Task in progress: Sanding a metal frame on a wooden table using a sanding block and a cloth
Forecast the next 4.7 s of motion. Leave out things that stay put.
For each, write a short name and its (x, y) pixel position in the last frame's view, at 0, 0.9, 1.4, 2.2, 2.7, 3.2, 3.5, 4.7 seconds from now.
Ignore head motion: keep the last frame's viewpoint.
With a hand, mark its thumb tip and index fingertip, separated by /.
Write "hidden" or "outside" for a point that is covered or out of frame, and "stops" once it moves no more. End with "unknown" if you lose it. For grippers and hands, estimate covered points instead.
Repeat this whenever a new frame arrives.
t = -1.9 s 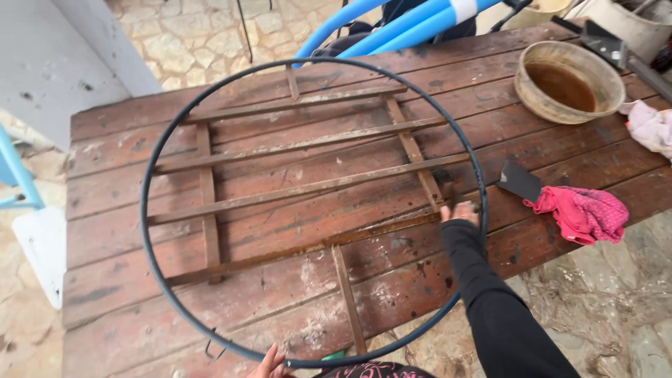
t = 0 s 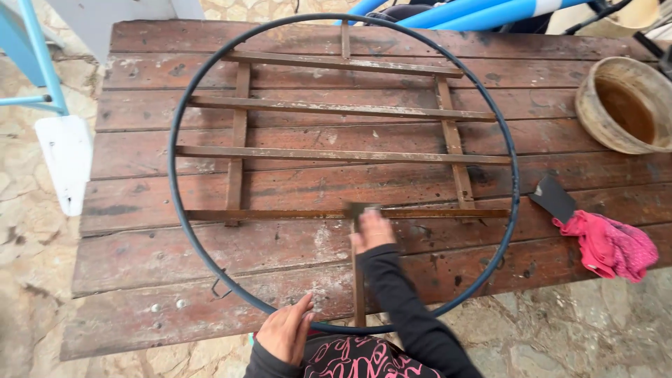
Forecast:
wet dark sandpaper sheet: (363, 213) (351, 215) (348, 206) (350, 205) (294, 217) (345, 218) (265, 219) (288, 205)
left hand: (308, 317)/(307, 297) (277, 320)/(276, 299) (222, 315)/(223, 296) (186, 303)/(193, 284) (174, 297)/(182, 278) (172, 291)/(179, 271) (173, 293)/(181, 274) (170, 308)/(176, 287)
right hand: (359, 233)/(371, 215) (333, 232)/(349, 216) (323, 224)/(340, 210) (324, 221)/(345, 210) (291, 234)/(307, 214) (321, 232)/(339, 218) (262, 239)/(275, 216) (284, 210)/(282, 229)

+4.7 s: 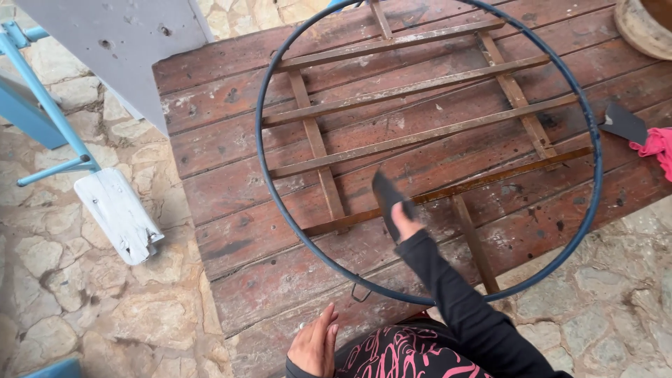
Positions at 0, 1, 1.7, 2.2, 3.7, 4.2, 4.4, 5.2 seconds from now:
wet dark sandpaper sheet: (391, 202) (633, 152) outside outside hidden outside hidden hidden
bright pink cloth: (658, 150) (658, 150) (658, 150) (658, 150) (627, 189) (600, 162) (529, 159) (456, 152)
left hand: (334, 327)/(330, 306) (487, 274)/(480, 253) (520, 278)/(509, 252) (512, 246)/(486, 236) outside/(666, 183) (611, 233)/(590, 218) (546, 247)/(525, 249) (534, 238)/(504, 253)
right hand: (393, 207)/(387, 226) (654, 148)/(610, 156) outside outside outside (623, 160)/(609, 137) (565, 183)/(540, 158) (482, 167)/(455, 155)

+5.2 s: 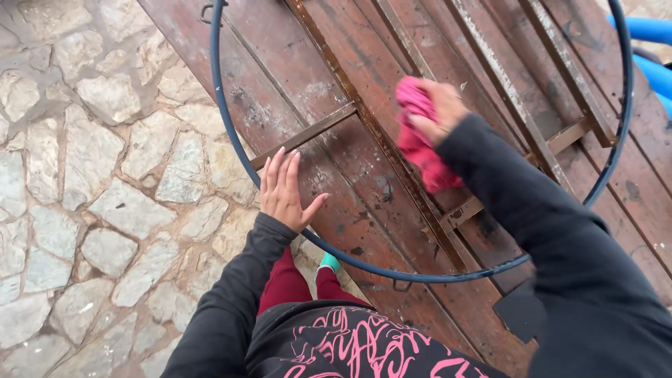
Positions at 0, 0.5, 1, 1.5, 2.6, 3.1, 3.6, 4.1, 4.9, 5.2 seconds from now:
bright pink cloth: (422, 131) (425, 216) (353, 88) outside (414, 196) (382, 219) (339, 250) (357, 91) outside outside
left hand: (330, 195)/(297, 155) (328, 195)/(300, 158) (324, 194)/(296, 155) (297, 191)/(291, 161) (320, 196)/(299, 169) (350, 238)/(340, 216) (332, 220)/(325, 196) (255, 97)/(242, 67) (248, 89)/(227, 57) (249, 90)/(229, 57)
right hand: (399, 118)/(403, 79) (424, 229)/(422, 198) (355, 83)/(353, 58) outside (414, 194)/(408, 167) unknown

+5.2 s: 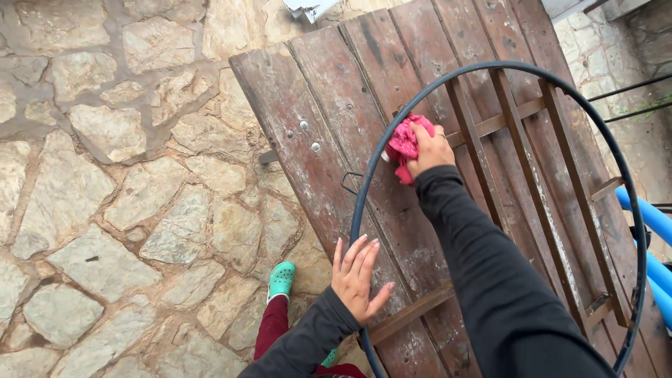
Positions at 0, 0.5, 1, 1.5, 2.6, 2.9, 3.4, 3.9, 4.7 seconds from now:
bright pink cloth: (407, 145) (404, 143) (405, 140) (477, 345) outside outside outside stops
left hand: (393, 283)/(378, 245) (394, 284)/(379, 245) (395, 281)/(380, 242) (395, 321)/(379, 286) outside outside outside outside outside
right hand: (415, 157)/(413, 124) (411, 153)/(406, 122) (405, 140)/(406, 118) (470, 355)/(476, 324) outside outside outside outside unknown

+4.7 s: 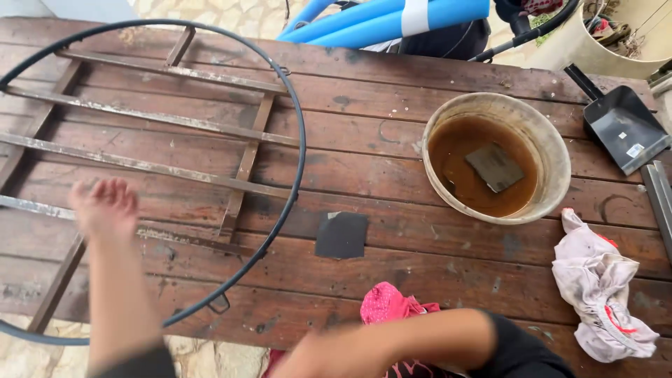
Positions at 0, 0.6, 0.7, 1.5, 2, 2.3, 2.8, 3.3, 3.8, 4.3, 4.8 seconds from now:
wet dark sandpaper sheet: (495, 167) hidden hidden hidden (93, 234) (61, 271) (64, 258) (34, 214) (80, 248) (73, 290) (65, 269)
left hand: (86, 194)/(100, 194) outside/(226, 377) outside outside outside outside outside outside outside outside outside

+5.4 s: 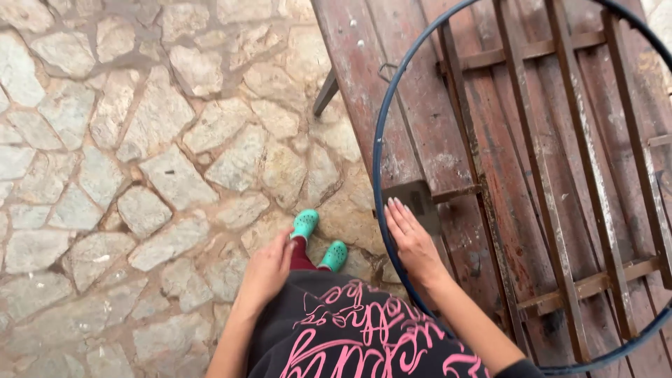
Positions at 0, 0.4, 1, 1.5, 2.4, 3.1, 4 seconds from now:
wet dark sandpaper sheet: (412, 207) (428, 212) (429, 213) (467, 215) (457, 218) (463, 213) (434, 221)
left hand: (292, 249)/(294, 234) (289, 249)/(291, 234) (263, 252)/(263, 242) (263, 294)/(268, 293) (267, 306)/(274, 305) (243, 325)/(256, 319) (300, 245)/(302, 236)
right hand: (411, 236)/(391, 213) (425, 239)/(399, 212) (425, 243)/(400, 211) (454, 236)/(435, 205) (448, 242)/(429, 209) (463, 236)/(450, 201) (437, 236)/(420, 217)

